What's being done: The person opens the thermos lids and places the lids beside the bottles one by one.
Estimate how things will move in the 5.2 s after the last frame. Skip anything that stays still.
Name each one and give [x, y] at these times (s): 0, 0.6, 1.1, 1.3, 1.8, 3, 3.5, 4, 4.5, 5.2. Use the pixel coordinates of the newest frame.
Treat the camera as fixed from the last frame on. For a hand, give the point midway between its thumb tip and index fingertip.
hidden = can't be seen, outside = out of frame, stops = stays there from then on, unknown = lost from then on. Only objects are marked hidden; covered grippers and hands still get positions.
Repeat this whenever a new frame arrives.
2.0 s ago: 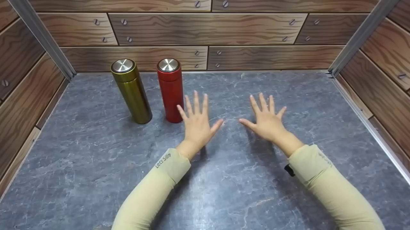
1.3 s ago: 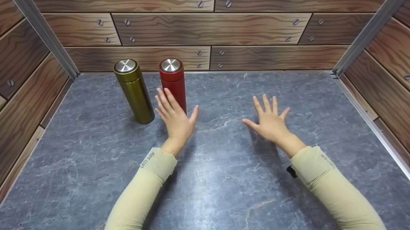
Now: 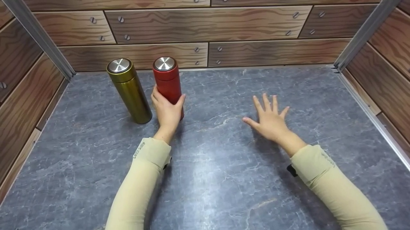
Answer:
red thermos bottle: [170, 97] [170, 97] [171, 96] [173, 96] [183, 96] [190, 99] [193, 102] [195, 104] [197, 105] [198, 106]
red thermos lid with silver top: [165, 68] [165, 68] [168, 68] [175, 67] [193, 70] [216, 76] [226, 86] [230, 91] [232, 94] [235, 97]
left hand: [178, 93] [176, 93] [178, 92] [181, 92] [192, 94] [204, 99] [208, 103] [211, 105] [213, 107] [214, 108]
right hand: [253, 110] [253, 111] [253, 110] [254, 110] [258, 107] [260, 103] [260, 101] [260, 99] [258, 98] [251, 93]

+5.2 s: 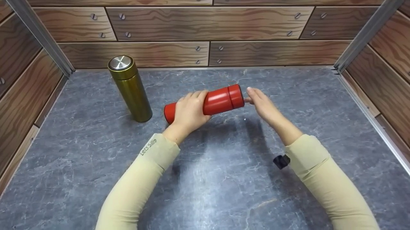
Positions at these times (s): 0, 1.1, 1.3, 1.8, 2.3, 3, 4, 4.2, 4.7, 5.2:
red thermos lid with silver top: [236, 96] [241, 99] [242, 99] stops
right hand: [252, 93] [246, 98] [246, 98] [246, 96] [245, 100] stops

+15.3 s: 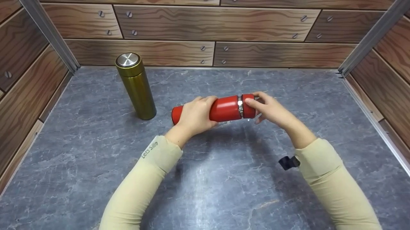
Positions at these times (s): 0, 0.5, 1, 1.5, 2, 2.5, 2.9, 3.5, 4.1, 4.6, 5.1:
red thermos lid with silver top: [249, 106] [248, 105] [247, 108] [250, 104] [255, 103] [259, 109] [260, 114] [255, 121] [252, 124] [249, 126] [246, 129]
right hand: [251, 102] [250, 103] [251, 104] [253, 101] [258, 102] [261, 112] [262, 118] [258, 125] [257, 128] [255, 130] [253, 132]

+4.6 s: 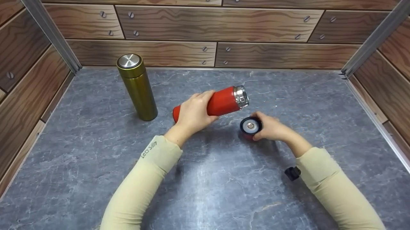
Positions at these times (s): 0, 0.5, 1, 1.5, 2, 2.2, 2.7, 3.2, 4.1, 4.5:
red thermos bottle: [209, 105] [210, 106] [210, 105] [211, 104] [217, 100] [220, 99] [227, 93] [233, 87] [236, 86] [236, 86]
left hand: [223, 108] [223, 108] [223, 108] [222, 106] [226, 101] [228, 98] [234, 92] [239, 87] stops
right hand: [256, 131] [255, 133] [253, 134] [253, 133] [260, 130] [262, 129] [268, 129] [270, 129] [273, 130] [274, 129]

